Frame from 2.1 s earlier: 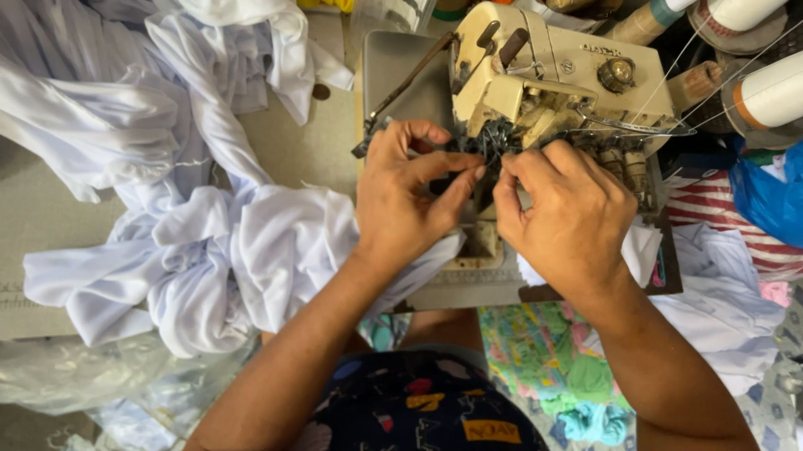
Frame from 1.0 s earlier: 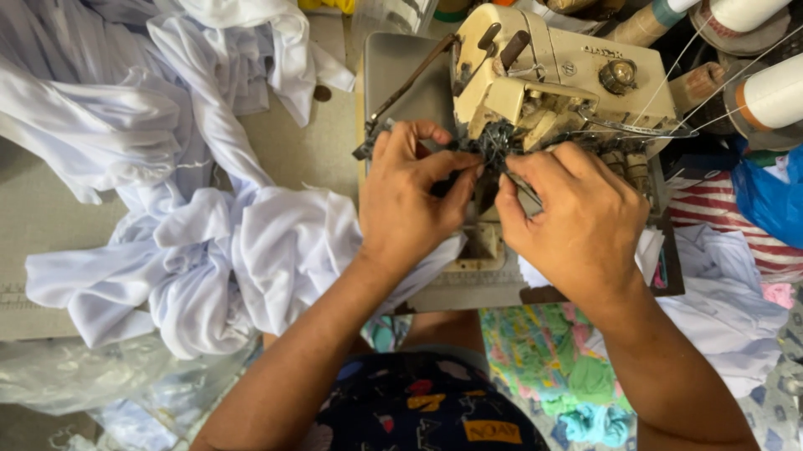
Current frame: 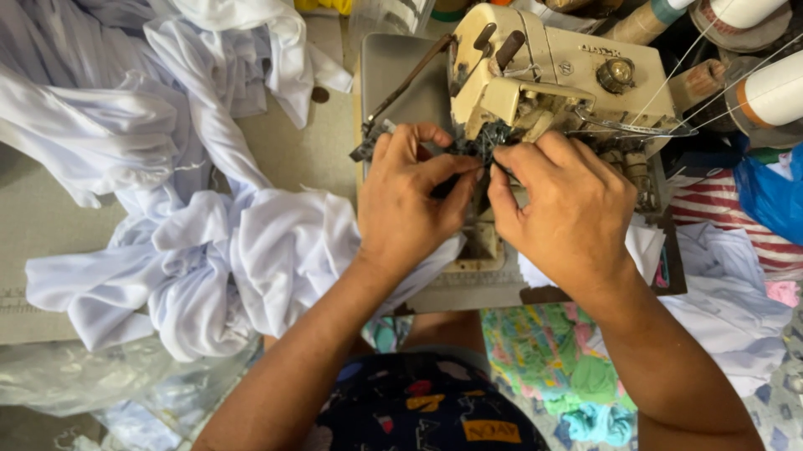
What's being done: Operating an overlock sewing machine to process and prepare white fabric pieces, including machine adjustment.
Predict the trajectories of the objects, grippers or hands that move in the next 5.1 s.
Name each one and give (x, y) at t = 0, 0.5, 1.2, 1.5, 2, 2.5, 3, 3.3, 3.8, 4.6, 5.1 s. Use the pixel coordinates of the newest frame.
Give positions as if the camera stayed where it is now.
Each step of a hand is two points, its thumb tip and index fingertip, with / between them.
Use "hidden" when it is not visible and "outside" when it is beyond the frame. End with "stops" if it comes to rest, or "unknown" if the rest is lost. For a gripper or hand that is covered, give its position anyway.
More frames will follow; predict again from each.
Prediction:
right hand: (500, 160)/(497, 157) (505, 151)/(497, 157) (506, 156)/(501, 160) (507, 158)/(498, 157) (510, 153)/(503, 163) (510, 162)/(502, 169) (512, 150)/(506, 154) stops

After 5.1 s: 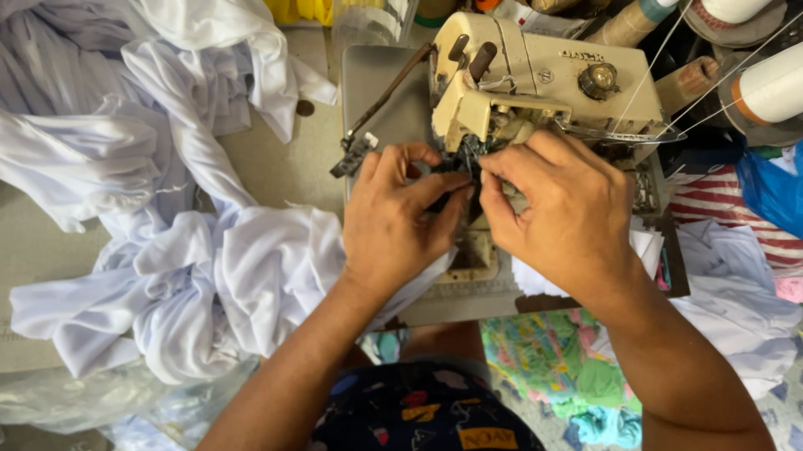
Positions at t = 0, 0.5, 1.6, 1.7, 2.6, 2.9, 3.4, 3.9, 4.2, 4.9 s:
black-handled tweezers: hidden hidden (511, 294) (514, 300) (514, 286) (502, 294) (512, 260) (538, 269) (523, 279) (504, 287)
white sewing thread: (473, 173) hidden (462, 204) (464, 205) (456, 237) (455, 235) (453, 229) (444, 230) (445, 234) hidden
left hand: (467, 187)/(466, 172) (461, 201)/(463, 183) (456, 259)/(490, 238) (465, 268)/(491, 246) (474, 284)/(474, 276) (468, 282)/(465, 277) (465, 280)/(462, 265) (454, 274)/(456, 269) (448, 268)/(436, 270) (440, 193)/(430, 194)
right hand: (491, 160)/(486, 167) (481, 177)/(477, 188) (507, 287)/(505, 294) (510, 295)/(505, 298) (473, 289)/(469, 259) (456, 284)/(452, 265) (463, 258)/(473, 265) (544, 241)/(516, 235) (502, 267)/(504, 276) (470, 285)/(468, 288)

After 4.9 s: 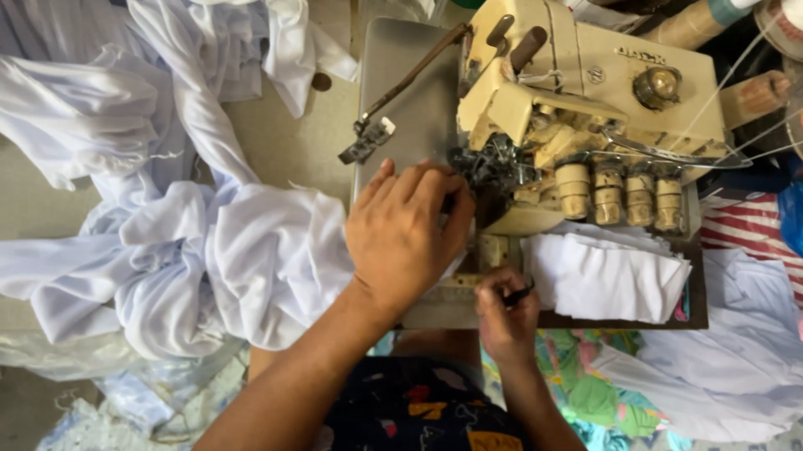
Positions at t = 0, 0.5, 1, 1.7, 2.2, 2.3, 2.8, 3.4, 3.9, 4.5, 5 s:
left hand: (465, 189)/(456, 188) (459, 180)/(448, 193) (458, 180)/(446, 192) (458, 179)/(445, 191) (459, 178)/(445, 189) (458, 177)/(445, 189) (457, 176)/(450, 185) (457, 178)/(443, 193) (456, 177)/(452, 180) (456, 174)/(452, 175) (430, 161)/(441, 136)

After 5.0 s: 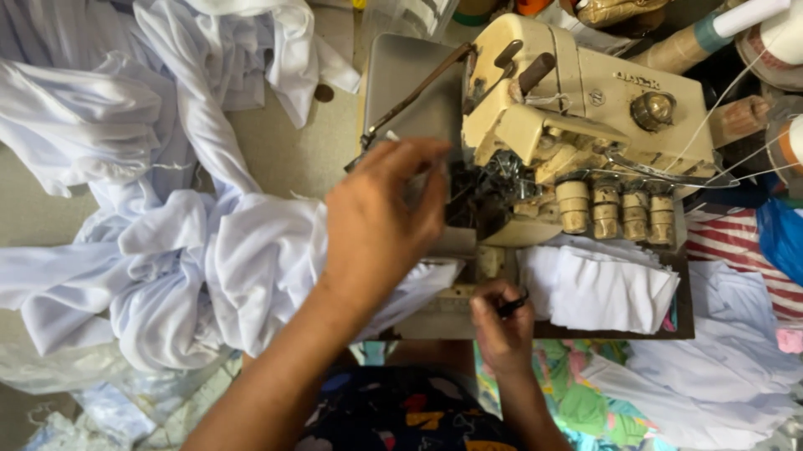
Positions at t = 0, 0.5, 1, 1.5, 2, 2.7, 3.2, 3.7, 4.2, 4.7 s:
black-handled tweezers: (511, 306) (511, 306) (511, 306) (513, 302) (511, 303) (672, 257) (620, 232) (612, 234) stops
white sewing thread: hidden hidden hidden (417, 229) hidden hidden hidden hidden (409, 192) (384, 183)
left hand: (440, 176)/(451, 152) (467, 183)/(461, 179) (469, 179)/(456, 177) (394, 102)/(402, 107) (465, 178)/(427, 182) (428, 174)/(421, 191) (391, 182)/(380, 199) (371, 181)/(359, 201) (335, 178)/(322, 202) (298, 187)/(272, 162)
right hand: (479, 300)/(478, 303) (478, 298)/(479, 303) (479, 299)/(480, 301) (479, 295)/(480, 300) (477, 295)/(479, 301) (582, 232)/(645, 214) (536, 210)/(612, 186) (558, 186)/(606, 189) (566, 183)/(599, 202) (559, 190)/(604, 193)

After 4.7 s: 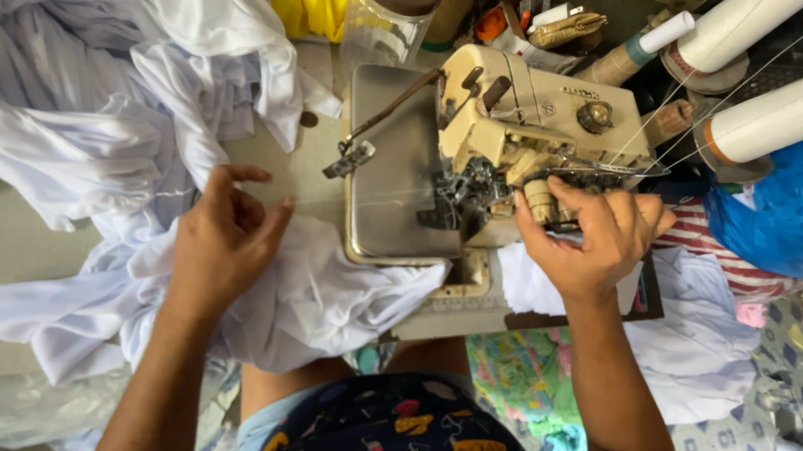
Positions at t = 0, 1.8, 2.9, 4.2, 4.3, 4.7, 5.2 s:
white fabric garment piece: (305, 298) (305, 298) (339, 301) (331, 287) (331, 289) (331, 284) (329, 273)
black-handled tweezers: (565, 227) hidden hidden hidden hidden (728, 198) (706, 112)
metal presser foot arm: (388, 110) (431, 137) (434, 124) stops
white sewing thread: (364, 200) (316, 177) stops
left hand: (285, 208)/(259, 187) (424, 200)/(411, 186) (391, 310)/(396, 290) (362, 301)/(361, 287) stops

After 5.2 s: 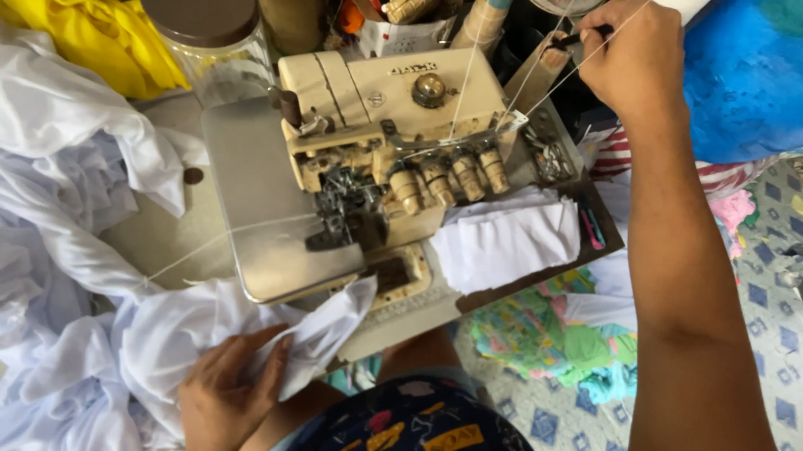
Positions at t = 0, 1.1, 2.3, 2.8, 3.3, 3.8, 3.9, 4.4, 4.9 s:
white fabric garment piece: (228, 332) (233, 358) (244, 271) (245, 276) (242, 269) (233, 295) (233, 306) (249, 329) (221, 345)
pink and teal thread snips: (591, 227) (591, 227) (591, 227) (591, 227) (591, 227) (591, 227) (591, 227) (591, 227) (625, 217)
left hand: (283, 341)/(282, 328) (306, 315)/(315, 299) (332, 275)/(318, 262) (315, 294)/(330, 273) (305, 248)/(318, 232) (256, 234)/(260, 219) (255, 247)/(248, 239) (295, 231)/(300, 206) (286, 284)/(257, 235)
right hand: (589, 32)/(581, 23) (374, 327)/(379, 313) (388, 266)/(398, 256) (354, 305)/(348, 276) (355, 277)/(357, 246) (544, 260)/(546, 277) (596, 244)/(593, 260) (610, 227)/(620, 218) (631, 218)/(626, 210)

